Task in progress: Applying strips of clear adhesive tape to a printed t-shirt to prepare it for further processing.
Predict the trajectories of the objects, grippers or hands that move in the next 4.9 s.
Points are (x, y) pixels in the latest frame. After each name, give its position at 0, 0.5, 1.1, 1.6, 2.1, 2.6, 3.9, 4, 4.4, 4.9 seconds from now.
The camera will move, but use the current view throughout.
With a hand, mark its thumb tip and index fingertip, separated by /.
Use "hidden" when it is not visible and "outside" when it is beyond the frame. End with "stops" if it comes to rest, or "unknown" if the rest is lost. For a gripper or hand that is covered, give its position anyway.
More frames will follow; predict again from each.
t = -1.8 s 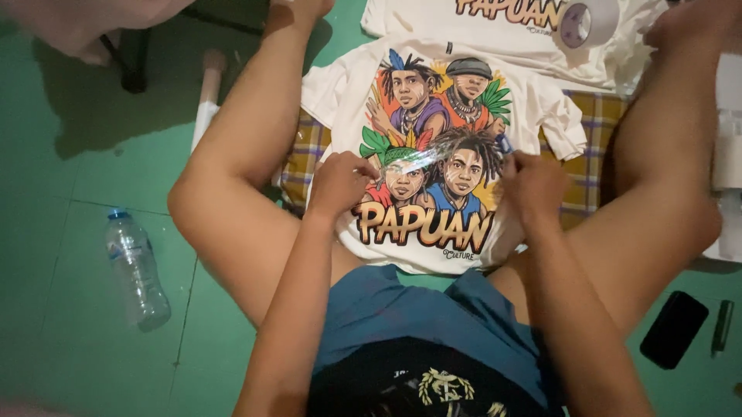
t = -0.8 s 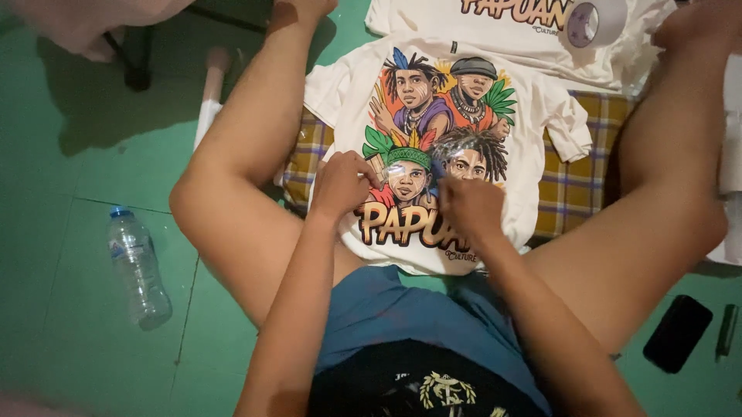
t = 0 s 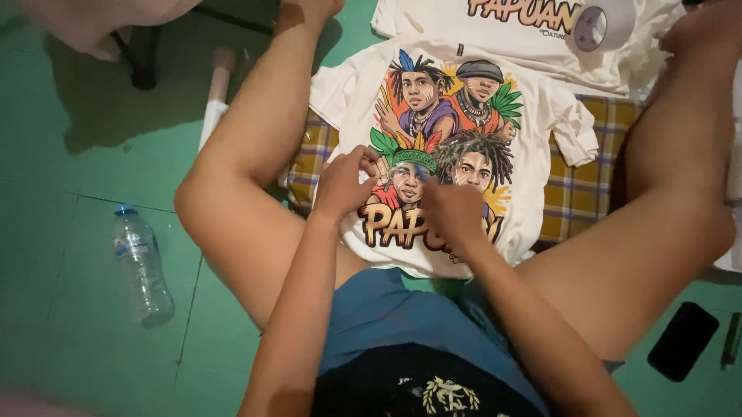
blue and black marker-like tool: (425, 178) (388, 185) (416, 173) (364, 189) (393, 180) (384, 185) (517, 146) (499, 151) (435, 169) (415, 160)
left hand: (373, 183)/(374, 161) (371, 198)/(366, 156) (347, 185)/(346, 175) (345, 174)/(340, 179) (358, 168)/(348, 165) (359, 177)/(344, 174) (361, 178)/(360, 170) (362, 177)/(364, 169) (363, 185)/(382, 182) (373, 180)/(385, 163)
right hand: (424, 196)/(428, 197) (401, 198)/(402, 195) (414, 180)/(424, 188) (373, 205)/(377, 203) (400, 193)/(404, 191) (393, 198)/(394, 197) (512, 154)/(514, 166) (490, 161)/(496, 172) (438, 180)/(441, 186) (425, 164)/(427, 167)

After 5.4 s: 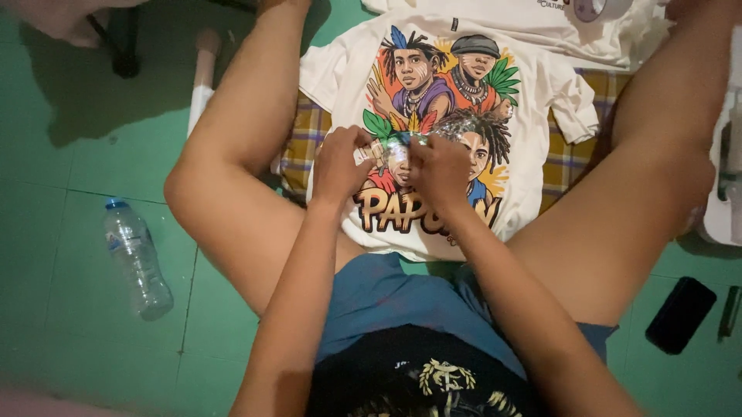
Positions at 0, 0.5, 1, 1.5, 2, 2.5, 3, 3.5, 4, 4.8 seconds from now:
blue and black marker-like tool: (408, 141) (494, 118) (465, 136) (562, 116) (573, 134) (584, 152) (584, 152) (584, 152) (584, 151) (370, 174)
left hand: (375, 163)/(367, 141) (374, 161)/(374, 156) (374, 160)/(374, 155) (365, 154)/(370, 144) (354, 165)/(348, 152) (348, 168)/(341, 148) (342, 170)/(335, 147) (343, 154)/(337, 148) (344, 166)/(345, 165) (351, 178)/(344, 163)
right hand: (415, 157)/(412, 150) (499, 132)/(497, 130) (472, 150)/(468, 141) (562, 127)/(565, 117) (532, 135)/(552, 118) (372, 168)/(364, 157) (356, 157)/(350, 151) (451, 142)/(447, 123) (579, 167)/(594, 159) (389, 189)/(389, 178)

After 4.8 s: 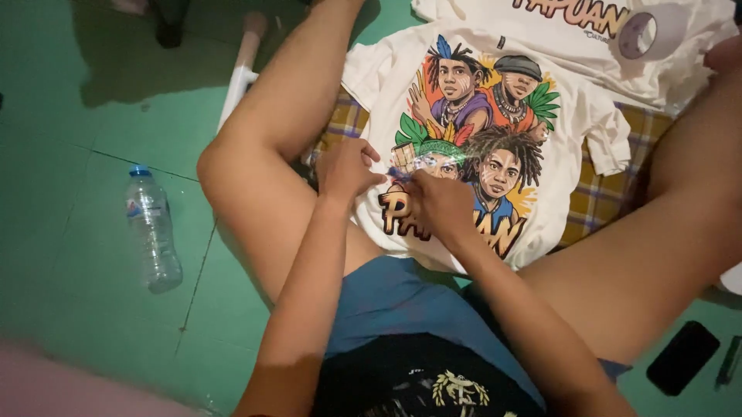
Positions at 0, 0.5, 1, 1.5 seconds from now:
left hand: (381, 180)/(376, 164) (382, 181)/(376, 162) (383, 173)/(374, 162) (382, 162)/(370, 160)
right hand: (415, 196)/(417, 185) (406, 190)/(408, 183) (407, 178)/(412, 171) (404, 177)/(408, 167)

